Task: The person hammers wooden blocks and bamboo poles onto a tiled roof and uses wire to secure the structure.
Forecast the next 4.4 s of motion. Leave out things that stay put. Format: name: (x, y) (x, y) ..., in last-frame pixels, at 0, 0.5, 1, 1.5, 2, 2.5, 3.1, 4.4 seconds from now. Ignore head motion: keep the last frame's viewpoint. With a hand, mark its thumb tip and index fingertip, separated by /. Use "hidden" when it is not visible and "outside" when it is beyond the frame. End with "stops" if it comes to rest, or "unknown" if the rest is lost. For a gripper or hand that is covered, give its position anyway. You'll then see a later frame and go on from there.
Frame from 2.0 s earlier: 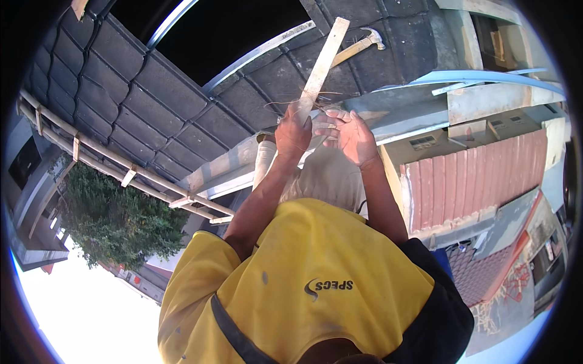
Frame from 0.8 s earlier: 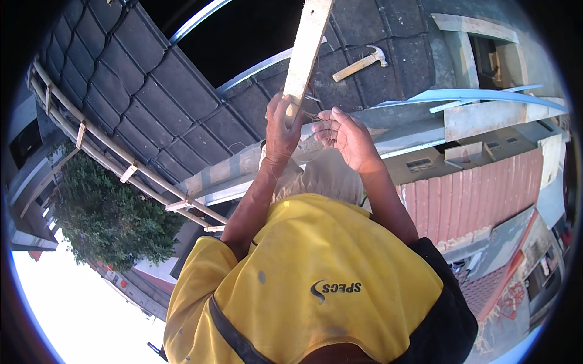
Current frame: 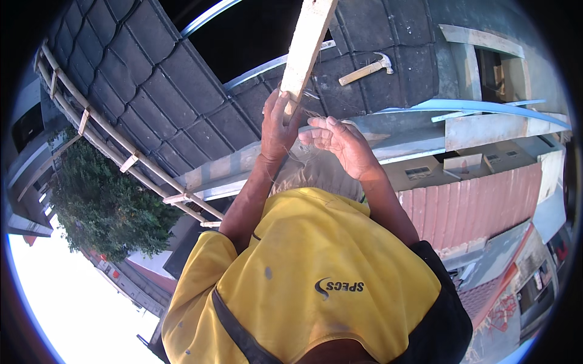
wooden block: (296, 80) (310, 84) (316, 84) (304, 86) (308, 93) (312, 92) (308, 93) (340, 117)
piece of thin wire: (308, 109) (318, 105) (321, 114) (317, 121) (312, 117) (317, 126) (329, 124) (332, 137)
left hand: (300, 112)/(285, 91) (318, 108)/(300, 83) (321, 114)/(300, 86) (310, 110)/(289, 86) (313, 124)/(294, 92) (324, 120)/(298, 96) (288, 99)/(299, 103) (318, 149)/(321, 134)
right hand: (333, 118)/(312, 121) (322, 135)/(319, 110) (320, 130)/(330, 136) (321, 135)/(325, 121) (320, 133)/(317, 132) (320, 147)/(320, 137) (334, 107)/(336, 82) (354, 141)/(332, 109)

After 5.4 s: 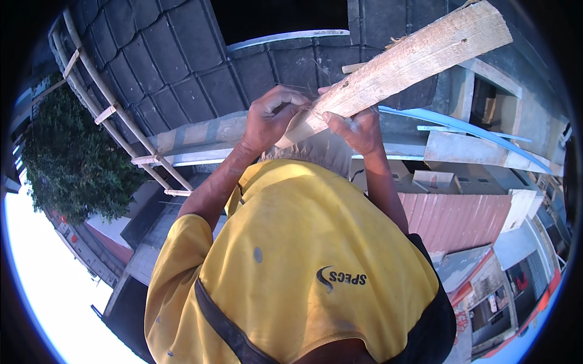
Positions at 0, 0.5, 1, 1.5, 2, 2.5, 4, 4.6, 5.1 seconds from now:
wooden block: (351, 96) (355, 92) (296, 56) (272, 45) (231, 44) (211, 76) (168, 144) (167, 140) (171, 147)
claw hammer with wooden handle: (363, 66) (363, 66) (363, 66) (363, 66) (363, 66) (363, 66) (367, 68) (364, 68) (369, 77)
piece of thin wire: (312, 111) (326, 110) (315, 118) (318, 107) (331, 109) (388, 119) hidden hidden hidden
left hand: (299, 106)/(304, 101) (318, 115)/(302, 98) (305, 37)/(305, 14) outside/(258, 9) (192, 10)/(205, 11) (161, 46)/(177, 44) (158, 125)/(157, 131) (159, 123)/(162, 128) (161, 128)/(164, 131)
right hand: (326, 116)/(329, 93) (343, 100)/(337, 88) (306, 123)/(323, 78) (316, 108)/(319, 83) (332, 140)/(327, 133) (387, 127)/(394, 124) (365, 60)/(378, 77) (368, 62)/(376, 74) (372, 69)/(378, 73)

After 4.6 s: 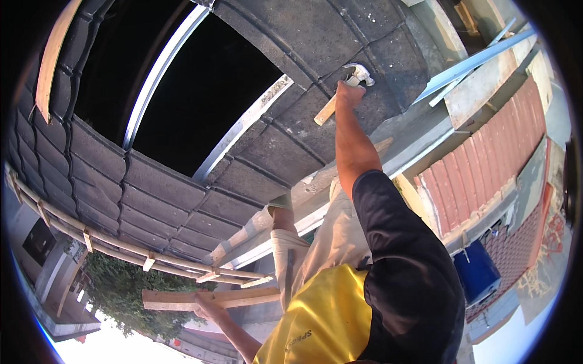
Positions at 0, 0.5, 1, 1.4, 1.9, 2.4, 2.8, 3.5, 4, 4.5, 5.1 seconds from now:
wooden block: (211, 299) (219, 301) (253, 335) (268, 325) (264, 322) (261, 322) (235, 319) (219, 313) (211, 300) (211, 291) (213, 279)
claw hammer with wooden handle: (340, 96) (352, 102) (386, 133) (322, 161) (230, 244) (202, 260) (187, 274) (177, 281) (187, 291) (188, 286) (197, 283)
left hand: (195, 293)/(200, 291) (200, 294)/(204, 290) (240, 334)/(244, 334) (258, 331)/(264, 330) (259, 323)/(266, 320) (256, 322)/(262, 319) (229, 318)/(236, 315) (215, 311)/(220, 310) (208, 298)/(213, 298) (207, 290)/(211, 289) (208, 277)/(212, 276)
right hand: (338, 82)/(355, 88) (348, 87)/(356, 85) (375, 112)/(380, 98) (312, 139)/(309, 119) (229, 229)/(220, 213) (203, 250)/(196, 240) (191, 263)/(185, 252) (182, 274)/(177, 266) (193, 283)/(189, 277) (194, 279)/(191, 273) (203, 277)/(202, 271)

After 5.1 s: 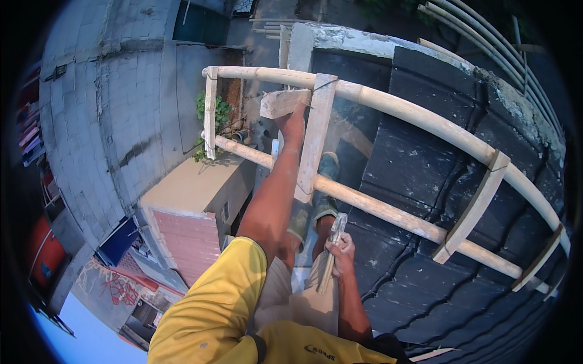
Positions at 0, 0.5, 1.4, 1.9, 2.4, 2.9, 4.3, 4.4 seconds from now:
wooden block: (288, 101) (287, 95) (278, 104) (273, 110) (283, 102) (291, 93) stops
left hand: (304, 101)/(295, 98) (300, 98)/(290, 94) (286, 107)/(276, 99) (285, 112)/(263, 102) (292, 105)/(285, 104) (300, 102)/(288, 95) (306, 100)/(292, 95) (305, 99)/(291, 95)

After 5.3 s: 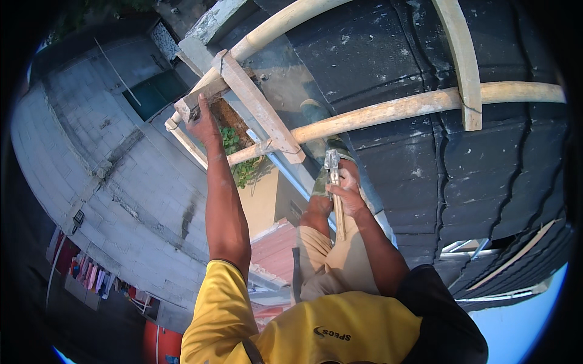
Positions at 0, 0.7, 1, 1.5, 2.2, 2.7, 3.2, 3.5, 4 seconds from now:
wooden block: (206, 94) (203, 94) (203, 95) (200, 95) (201, 92) (199, 99) (202, 103) (202, 114) (198, 97)
claw hammer with wooden handle: (336, 192) (340, 190) (346, 186) (349, 184) (347, 185) (346, 186) (350, 184) stops
left hand: (203, 96)/(191, 98) (202, 101)/(175, 100) (206, 97)/(180, 99) (209, 93)/(185, 95) (211, 95)/(188, 89) (188, 109)/(188, 93) (204, 110)/(190, 107) (200, 119)/(188, 121) (205, 96)/(192, 104)
right hand: (328, 186)/(332, 174) (331, 182)/(336, 169) (336, 177)/(340, 164) stops

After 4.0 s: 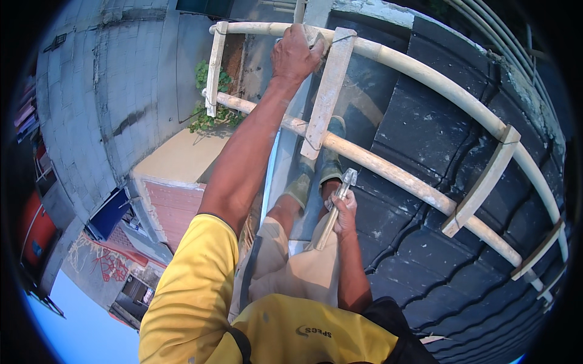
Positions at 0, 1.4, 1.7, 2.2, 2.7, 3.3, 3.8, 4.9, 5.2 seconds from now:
wooden block: (314, 38) (309, 41) (314, 43) (316, 42) (318, 44) (316, 53) (311, 39) (312, 48) (314, 49)
claw hammer with wooden handle: (337, 208) (328, 201) (327, 201) (337, 189) (328, 188) (333, 148) (347, 101) (354, 107) (354, 107)
left hand: (322, 45)/(301, 36) (296, 38)/(290, 35) (295, 37)/(288, 36) (310, 32)/(306, 29) (315, 23)/(307, 21) (319, 17)/(313, 14) (307, 17)/(301, 10) (317, 34)/(297, 13) (314, 33)/(304, 22)
right hand: (333, 197)/(340, 187) (331, 192)/(337, 185) (332, 191)/(338, 183) (334, 184)/(344, 173) (322, 192)/(326, 177) (328, 146)/(336, 136) (339, 103)/(352, 99) (341, 95)/(341, 95) (341, 93)/(342, 93)

